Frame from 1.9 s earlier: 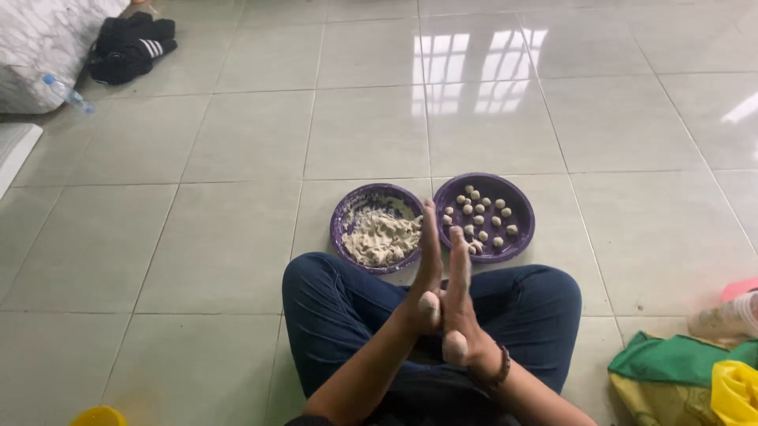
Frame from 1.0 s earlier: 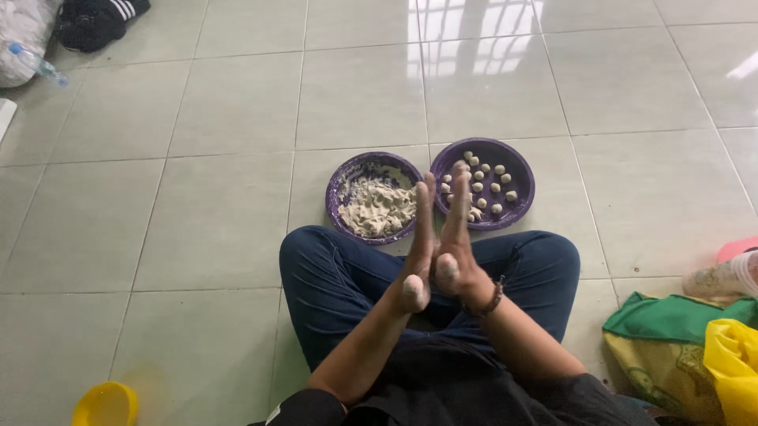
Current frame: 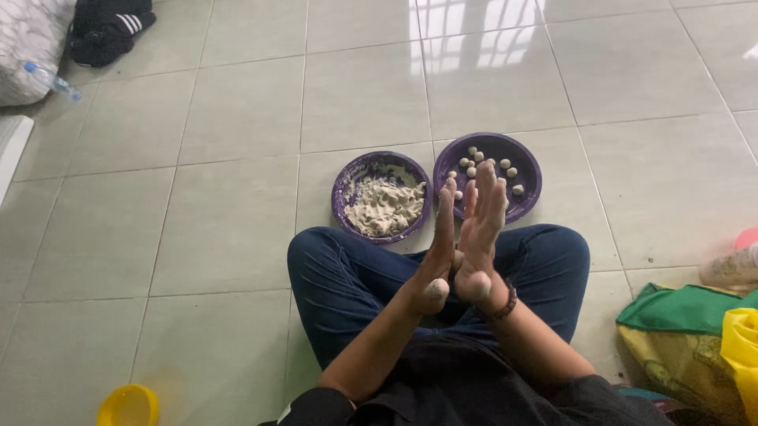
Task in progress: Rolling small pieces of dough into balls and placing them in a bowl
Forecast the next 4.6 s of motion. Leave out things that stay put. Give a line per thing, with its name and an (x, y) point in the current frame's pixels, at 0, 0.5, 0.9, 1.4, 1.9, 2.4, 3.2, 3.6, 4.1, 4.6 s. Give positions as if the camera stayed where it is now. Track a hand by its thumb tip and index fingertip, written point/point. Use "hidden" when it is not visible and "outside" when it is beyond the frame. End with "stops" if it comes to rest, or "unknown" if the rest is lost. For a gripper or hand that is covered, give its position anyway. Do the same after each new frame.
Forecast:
small rolled dough ball: (457, 258) (438, 267) hidden hidden hidden hidden (444, 260) (437, 268) (447, 261) (455, 252)
left hand: (443, 295)/(448, 188) (418, 277)/(415, 177) (425, 251)/(424, 171) (433, 273)/(439, 183) (414, 261)/(413, 174) (437, 276)/(439, 187) (422, 285)/(428, 183) (411, 277)/(418, 180) (429, 264)/(430, 184) (428, 271)/(448, 187)
right hand: (486, 294)/(505, 182) (453, 289)/(462, 202) (449, 284)/(453, 200) (466, 256)/(489, 165) (461, 256)/(468, 176) (473, 230)/(476, 155) (455, 246)/(464, 166) (460, 258)/(471, 179) (477, 266)/(470, 180) (471, 259)/(476, 182)

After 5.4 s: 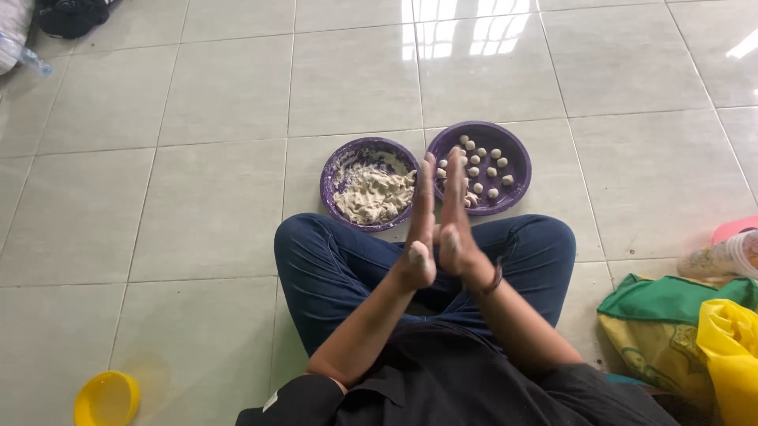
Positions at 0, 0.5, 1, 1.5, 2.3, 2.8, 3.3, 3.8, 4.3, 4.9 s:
small rolled dough ball: (436, 233) (429, 235) (423, 236) (417, 237) (492, 167) stops
left hand: (409, 253)/(428, 159) (410, 227)/(419, 157) (419, 258)/(436, 170) (372, 205)/(409, 159) (440, 128)/(464, 126) (372, 167)/(369, 143) (368, 206)/(371, 183) (371, 196)/(373, 202) (373, 196)/(376, 196) (375, 190)/(379, 190)
right hand: (453, 231)/(456, 155) (439, 279)/(436, 178) (455, 239)/(467, 153) (419, 241)/(424, 173) (486, 152)/(495, 138) (495, 172)/(493, 162) (404, 197)/(402, 182) (388, 194)/(392, 198) (391, 191)/(394, 192) (391, 199)/(391, 196)

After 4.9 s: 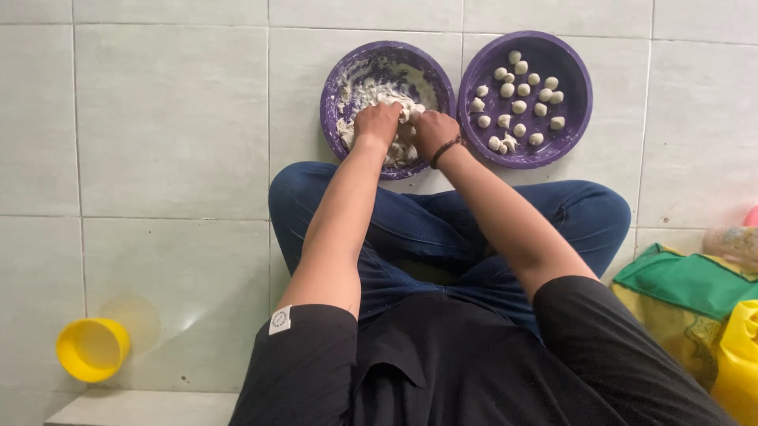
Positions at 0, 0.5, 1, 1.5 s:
small lump of dough: (416, 111) (406, 112) (451, 101) (415, 134)
left hand: (392, 116)/(395, 115) (391, 123)/(398, 118) (412, 65)/(394, 50) (376, 82)/(436, 67)
right hand: (412, 133)/(412, 127) (411, 117)/(415, 122) (447, 102)/(445, 112) (413, 145)/(407, 129)

